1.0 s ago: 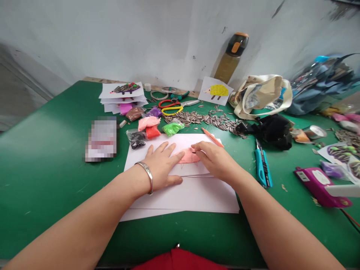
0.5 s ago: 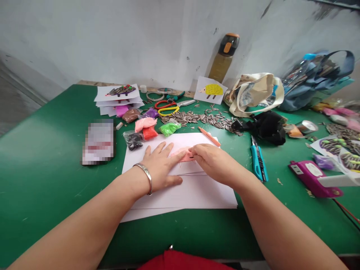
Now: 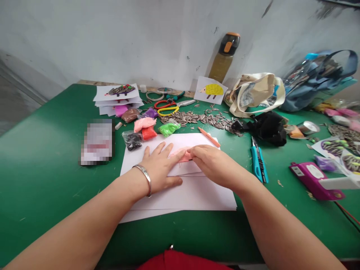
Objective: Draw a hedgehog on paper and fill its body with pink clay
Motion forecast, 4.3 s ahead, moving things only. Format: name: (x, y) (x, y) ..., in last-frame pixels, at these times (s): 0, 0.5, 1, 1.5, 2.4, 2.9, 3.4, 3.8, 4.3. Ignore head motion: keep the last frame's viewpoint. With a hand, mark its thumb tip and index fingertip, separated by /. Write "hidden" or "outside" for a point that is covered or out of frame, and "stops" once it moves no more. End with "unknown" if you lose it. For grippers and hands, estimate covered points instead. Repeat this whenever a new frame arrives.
dark sunflower seed: (190, 159) (194, 159) (196, 163) (195, 168) (201, 164) (198, 165) (202, 156) (199, 160) (197, 161)
left hand: (181, 181)/(185, 152) (183, 182)/(185, 155) (184, 183)/(186, 155) (184, 184)/(185, 156) (184, 183)/(185, 156) (184, 183)/(185, 156) (180, 181)/(184, 157) (176, 183)/(181, 159) (176, 177)/(182, 159)
right hand: (195, 159)/(190, 164) (199, 156)/(195, 164) (203, 160)/(202, 170) (199, 164)/(198, 171) (204, 160)/(204, 168) (203, 160)/(202, 170) (208, 152)/(206, 160) (205, 155)/(203, 165) (201, 156)/(200, 163)

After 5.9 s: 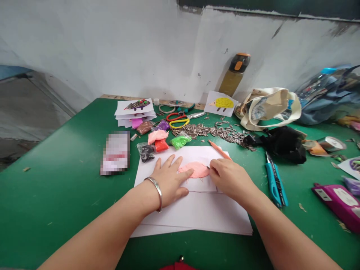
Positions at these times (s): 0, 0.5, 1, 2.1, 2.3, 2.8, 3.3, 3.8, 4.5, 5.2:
right hand: (214, 168)/(218, 176) (215, 166)/(218, 174) (213, 163)/(213, 172) (216, 165)/(205, 169) (213, 168)/(202, 169) (218, 170)/(203, 169) (219, 169)/(203, 168) (221, 170)/(206, 172) (223, 171)/(208, 175) (219, 176)/(203, 179)

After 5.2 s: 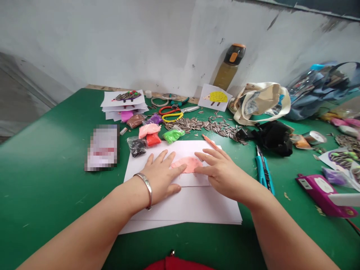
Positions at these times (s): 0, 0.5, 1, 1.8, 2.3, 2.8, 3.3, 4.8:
left hand: (178, 188)/(185, 167) (177, 186)/(185, 163) (175, 181)/(176, 168) (173, 179)/(172, 169) (174, 175)/(167, 175) (173, 177)/(170, 172) (174, 179)/(175, 166) (175, 176)/(173, 167)
right hand: (211, 169)/(195, 174) (204, 171)/(188, 169) (201, 175)/(181, 168) (206, 171)/(186, 161) (204, 172)/(185, 165) (201, 171)/(182, 164) (190, 168)/(179, 164) (185, 168)/(174, 161)

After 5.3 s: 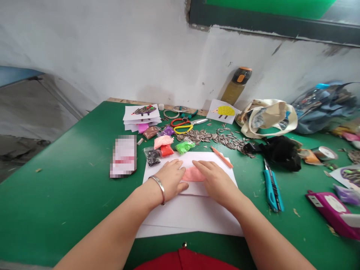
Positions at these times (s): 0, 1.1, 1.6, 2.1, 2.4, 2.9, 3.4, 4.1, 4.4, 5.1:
right hand: (208, 177)/(193, 164) (195, 181)/(184, 175) (194, 179)/(184, 173) (202, 181)/(187, 175) (204, 181)/(189, 175) (203, 185)/(188, 180) (195, 182)/(183, 177) (213, 183)/(194, 178) (213, 183)/(194, 180) (217, 186)/(198, 183)

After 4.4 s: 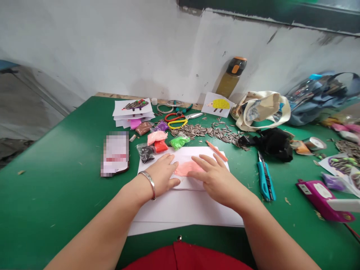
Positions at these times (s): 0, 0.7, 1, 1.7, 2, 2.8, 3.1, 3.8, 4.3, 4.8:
bag of brown clay: (143, 128) (143, 128) (143, 128) (143, 128) (143, 128) (143, 128) (143, 128) (143, 128) (154, 134) (167, 142)
left hand: (179, 180)/(178, 169) (177, 181)/(178, 169) (177, 181)/(177, 172) (179, 181)/(178, 171) (177, 164)/(177, 161) (165, 145)/(164, 140) (159, 142)/(159, 136) (147, 138)/(150, 131) (150, 127)/(150, 127) (154, 129)/(149, 123)
right hand: (207, 177)/(189, 175) (211, 180)/(192, 178) (203, 183)/(184, 180) (205, 179)/(187, 175) (204, 169)/(190, 162) (204, 168)/(195, 169) (210, 162)/(201, 163) (208, 164)/(201, 169) (206, 165)/(200, 171) (207, 166)/(205, 175)

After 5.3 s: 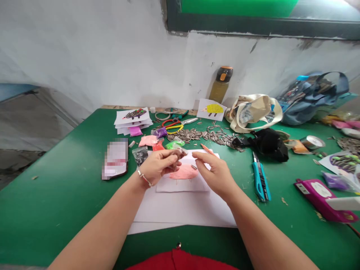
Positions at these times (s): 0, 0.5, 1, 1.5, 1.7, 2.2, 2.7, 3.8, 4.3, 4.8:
bag of brown clay: (175, 154) (180, 164) (180, 166) (181, 166) (179, 164) (181, 165) (179, 169) (179, 169) (179, 169) (179, 166)
left hand: (181, 157)/(184, 155) (188, 167)/(186, 167) (191, 169)/(188, 170) (187, 169)/(188, 167) (187, 167)/(187, 166) (189, 169)/(188, 171) (189, 172)/(188, 177) (187, 164)/(183, 174) (187, 164)/(183, 174) (184, 160)/(183, 170)
right hand: (199, 162)/(191, 157) (192, 167)/(187, 164) (190, 167)/(188, 164) (188, 169)/(190, 175) (192, 167)/(184, 168) (191, 166)/(185, 165) (190, 171)/(186, 172) (189, 170)/(184, 171) (189, 171)/(187, 174) (187, 166)/(187, 170)

